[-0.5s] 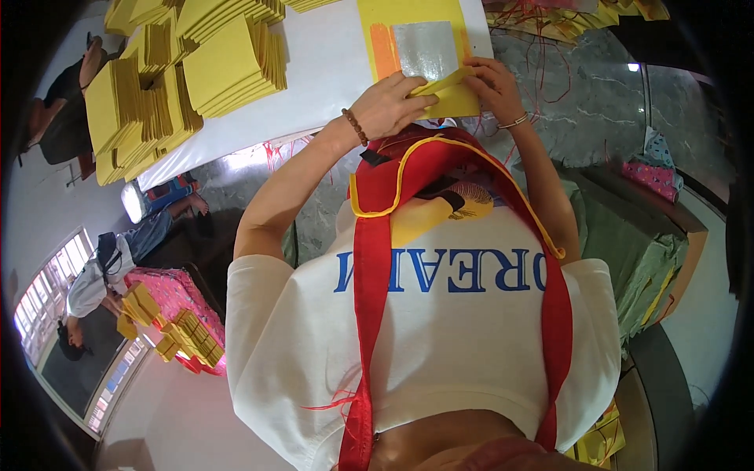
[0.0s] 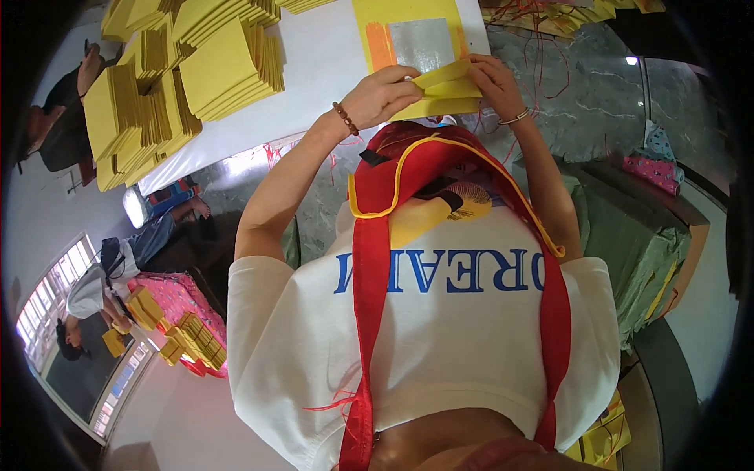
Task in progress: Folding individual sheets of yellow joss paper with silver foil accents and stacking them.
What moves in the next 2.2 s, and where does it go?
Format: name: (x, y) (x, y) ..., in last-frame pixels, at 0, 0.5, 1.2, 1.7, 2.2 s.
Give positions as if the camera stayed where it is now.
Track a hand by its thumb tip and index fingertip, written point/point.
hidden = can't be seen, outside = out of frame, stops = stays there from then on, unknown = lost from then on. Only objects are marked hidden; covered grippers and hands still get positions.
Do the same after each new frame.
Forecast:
left hand: (416, 107)/(421, 94) (403, 78)/(402, 78) (407, 92)/(411, 92) (415, 119)/(414, 93) (410, 106)/(412, 92)
right hand: (471, 74)/(464, 66) (464, 85)/(464, 64) (470, 85)/(465, 64) stops

